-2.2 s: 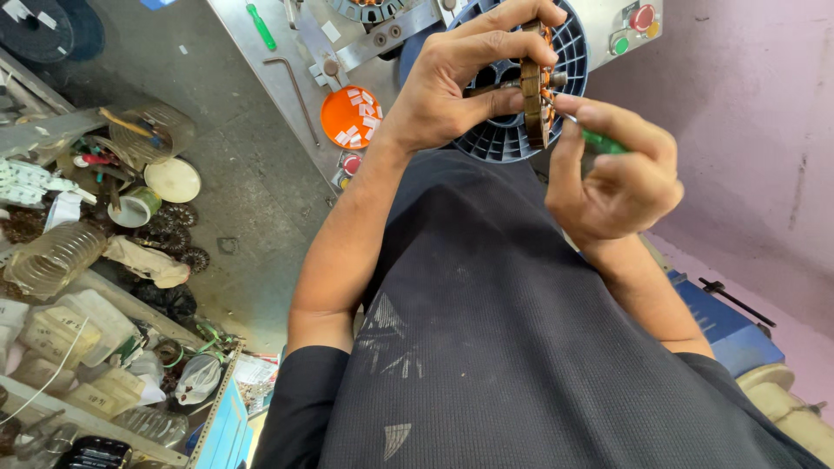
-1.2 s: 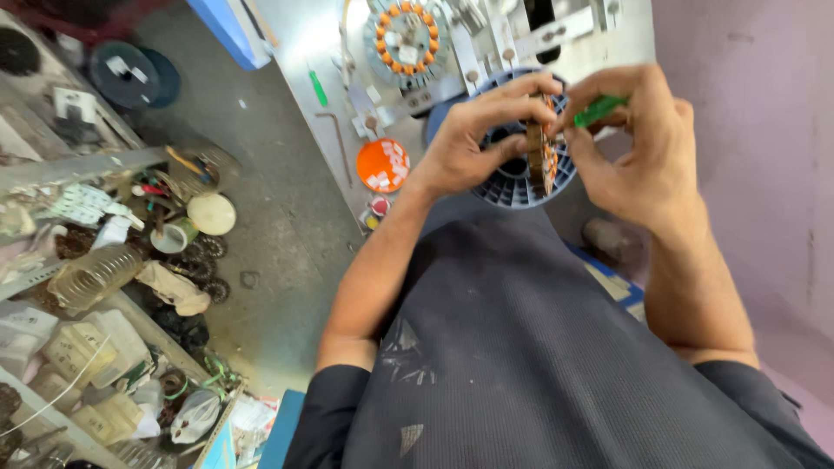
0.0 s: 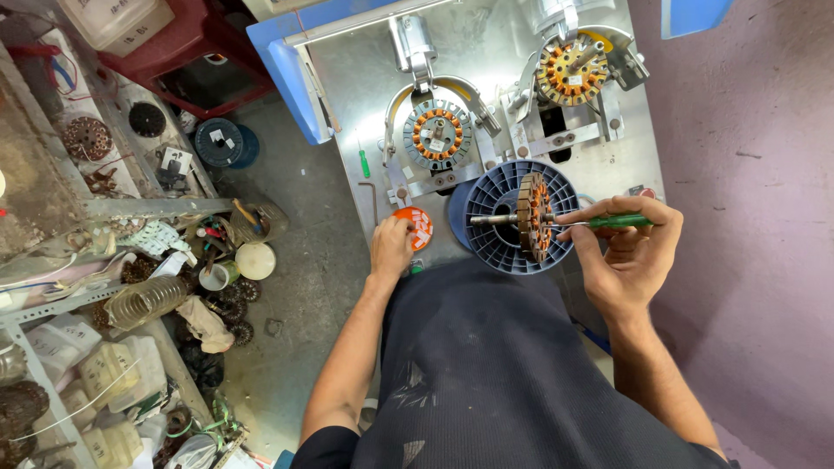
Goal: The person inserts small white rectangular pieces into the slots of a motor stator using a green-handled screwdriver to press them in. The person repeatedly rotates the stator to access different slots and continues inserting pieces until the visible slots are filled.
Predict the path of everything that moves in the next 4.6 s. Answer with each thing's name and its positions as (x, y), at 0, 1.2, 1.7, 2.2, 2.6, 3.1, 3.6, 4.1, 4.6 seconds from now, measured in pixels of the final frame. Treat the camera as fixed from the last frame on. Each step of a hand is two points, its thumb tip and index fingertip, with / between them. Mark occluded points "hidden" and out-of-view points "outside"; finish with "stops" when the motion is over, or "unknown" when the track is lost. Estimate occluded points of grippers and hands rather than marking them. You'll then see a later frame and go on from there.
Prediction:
green-handled screwdriver: (602, 223) (572, 247) (559, 254) (592, 238) (576, 250) (572, 255) (568, 248) (585, 213) (579, 200)
small white rectangular piece: hidden (526, 235) (525, 244) (552, 219) (540, 225) (536, 226) (534, 225) hidden hidden
left hand: (411, 232)/(412, 227) (518, 237)/(514, 226) (519, 243)/(516, 235) (515, 226)/(516, 199) (525, 236)/(537, 202) (525, 236)/(534, 204) (524, 229)/(533, 202) (520, 228)/(535, 194) (521, 226)/(535, 189)
right hand: (581, 222)/(621, 203) (529, 239)/(534, 226) (534, 240)/(535, 235) (562, 222)/(568, 219) (547, 228)/(548, 223) (544, 228)/(545, 225) (545, 227)/(543, 225) (545, 222)/(542, 207) (543, 217)/(543, 206)

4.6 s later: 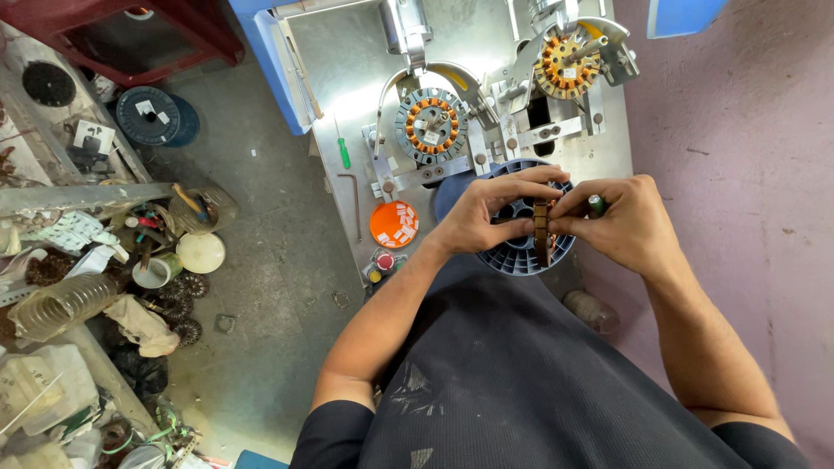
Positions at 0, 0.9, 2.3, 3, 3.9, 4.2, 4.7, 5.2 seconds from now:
copper-wound stator with brown rim and shaft: (543, 225) (544, 226) (562, 215) (565, 211) (564, 207) (559, 207) (549, 210) (540, 217)
green-handled screwdriver: (596, 206) (623, 216) (610, 156) hidden hidden hidden hidden (600, 164)
copper-wound stator with yellow face: (567, 65) (567, 65) (567, 65) (590, 81) (598, 58) (601, 50) (607, 46) (579, 82)
left hand: (536, 232)/(556, 195) (560, 274)/(559, 193) (516, 206)/(533, 157) (511, 184)/(511, 150) (511, 182)/(514, 154) (509, 182)/(512, 154) (511, 195)/(517, 197) (512, 216)/(516, 208)
right hand: (557, 221)/(557, 211) (633, 213)/(663, 199) (586, 145)/(599, 135) (535, 117)/(607, 84) (529, 93)/(606, 67) (529, 86)/(605, 60) (532, 77)/(608, 46) (592, 155)/(621, 125)

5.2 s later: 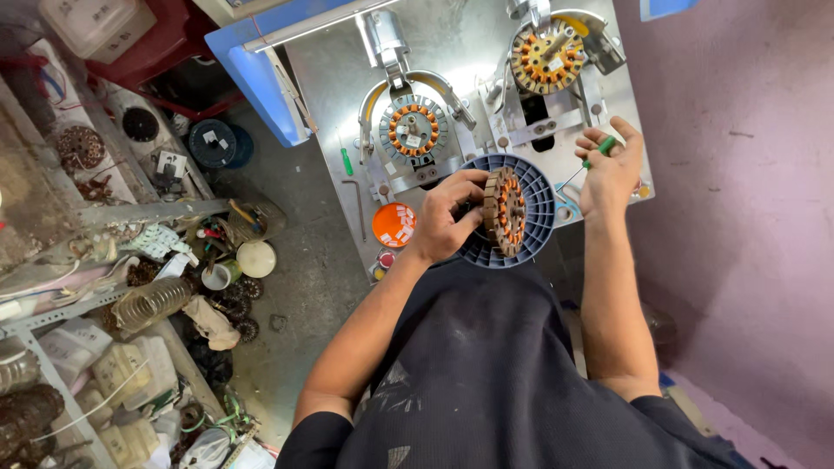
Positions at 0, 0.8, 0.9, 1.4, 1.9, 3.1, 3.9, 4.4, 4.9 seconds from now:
green-handled screwdriver: (596, 156) (590, 228) (575, 242) (542, 270) (518, 267) (524, 238) (534, 208) (601, 207) (566, 227)
left hand: (481, 213)/(485, 204) (528, 267)/(509, 175) (533, 269)/(507, 182) (519, 275)/(511, 195) (502, 253)/(505, 185) (495, 228)/(506, 198) (494, 219)/(502, 190) (387, 217)/(385, 212) (410, 215)/(407, 209)
right hand: (586, 147)/(616, 113) (569, 229)/(637, 219) (553, 238)/(616, 234) (524, 254)/(564, 272) (507, 248)/(530, 276) (514, 229)/(527, 228) (517, 207)/(534, 190) (587, 212)/(623, 197) (546, 222)/(592, 211)

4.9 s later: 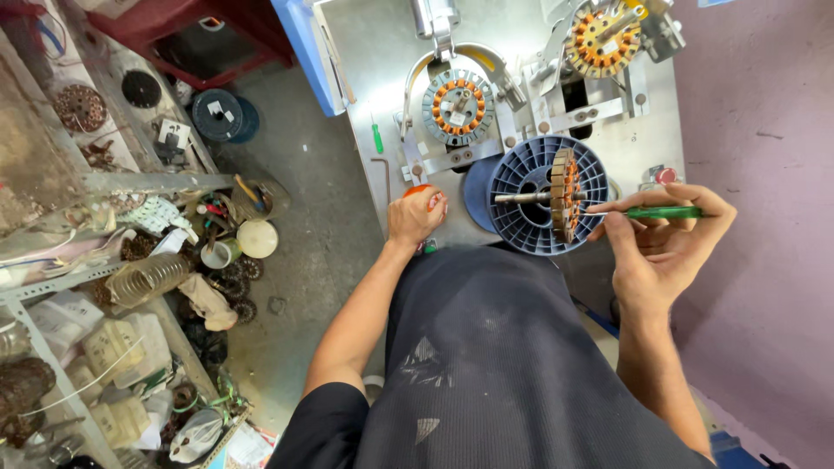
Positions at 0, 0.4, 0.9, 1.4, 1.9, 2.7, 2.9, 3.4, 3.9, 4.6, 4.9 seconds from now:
green-handled screwdriver: (639, 212) (646, 217) (565, 260) (581, 260) (597, 261) (629, 244) (624, 245) (612, 234) (632, 196) (618, 200) (664, 194)
small white rectangular piece: hidden (436, 200) (502, 230) (548, 234) (556, 248) (580, 211) (579, 209) (573, 207) (575, 207) hidden hidden
left hand: (443, 198)/(439, 192) (440, 199)/(436, 193) (487, 231)/(496, 220) (541, 236)/(540, 228) (549, 247)/(554, 241) (559, 217)/(581, 184) (562, 217)/(574, 187) (562, 208)/(577, 183) (560, 214)/(578, 175) (561, 209)/(575, 168) (577, 257)/(580, 158)
right hand: (616, 207)/(672, 197) (624, 212)/(676, 200) (530, 248)/(533, 226) (556, 230)/(558, 232) (562, 245)/(569, 239) (586, 215)/(592, 211) (584, 213)/(590, 208) (588, 212)/(585, 211) (582, 209)/(589, 195) (595, 210)/(604, 199) (667, 188)/(698, 158)

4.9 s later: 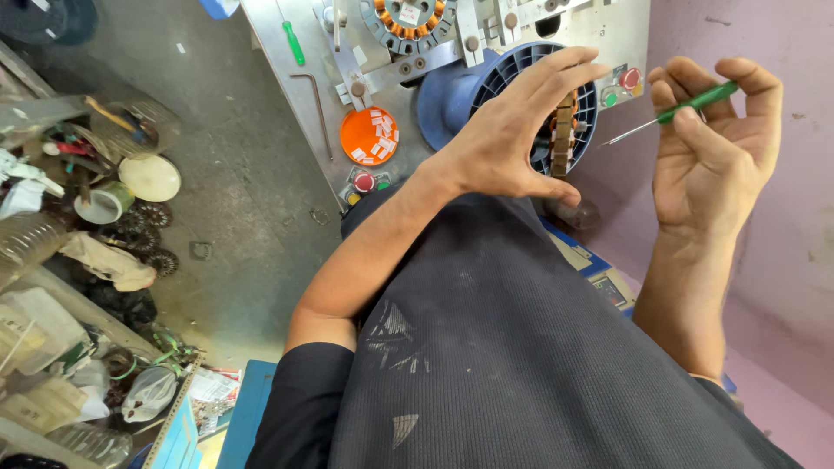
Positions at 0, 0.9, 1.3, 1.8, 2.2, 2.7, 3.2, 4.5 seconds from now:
green-handled screwdriver: (671, 115) (590, 193) (611, 151) (645, 136) (649, 113) (638, 99) (733, 145) (642, 166)
left hand: (574, 197)/(593, 73) (553, 146)/(569, 117) (551, 148)/(572, 114) (555, 138)/(578, 110) (558, 139)/(580, 111) (557, 136)/(581, 106) (397, 114)/(394, 104) (432, 144)/(428, 141)
right hand: (678, 108)/(718, 68) (578, 173)/(621, 207) (593, 145)/(632, 143) (614, 134)/(706, 112) (620, 109)/(693, 66) (612, 109)/(666, 54) (693, 130)/(741, 128) (628, 174)/(654, 133)

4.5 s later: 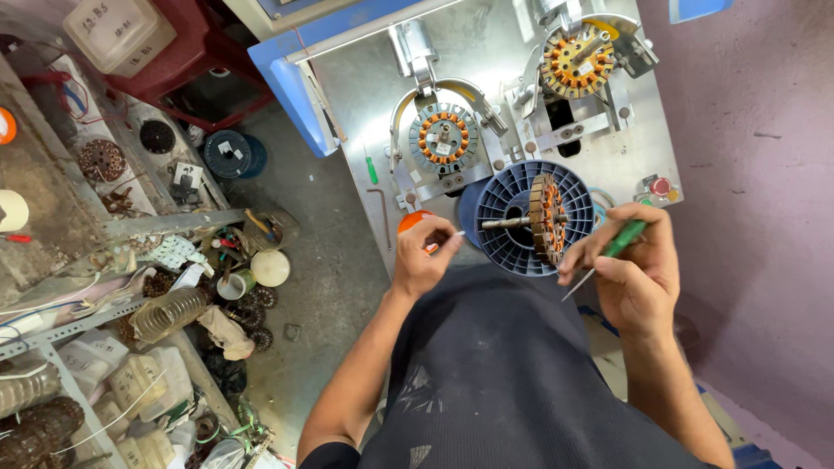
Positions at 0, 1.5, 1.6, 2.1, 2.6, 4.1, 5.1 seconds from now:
copper-wound stator with brown rim and shaft: (547, 219) (547, 219) (545, 221) (549, 227) (550, 225) (557, 225) (541, 234)
green-handled screwdriver: (610, 253) (606, 270) (597, 270) (592, 267) (578, 255) (643, 145) hidden
small white rectangular piece: (460, 233) (568, 237) (563, 239) (560, 232) (553, 229) hidden hidden
copper-wound stator with yellow face: (577, 61) (577, 61) (577, 61) (577, 61) (577, 61) (577, 61) (594, 52)
left hand: (457, 239)/(453, 237) (529, 240)/(533, 205) (529, 236)/(541, 195) (544, 240)/(554, 210) (545, 233)/(556, 209) (535, 244)/(549, 204) (512, 252)/(515, 220)
right hand: (600, 259)/(612, 226) (573, 243)/(580, 240) (569, 244)/(576, 240) (566, 237)/(571, 234) (563, 233)/(561, 231) (580, 159)/(600, 147) (537, 93)/(597, 77)

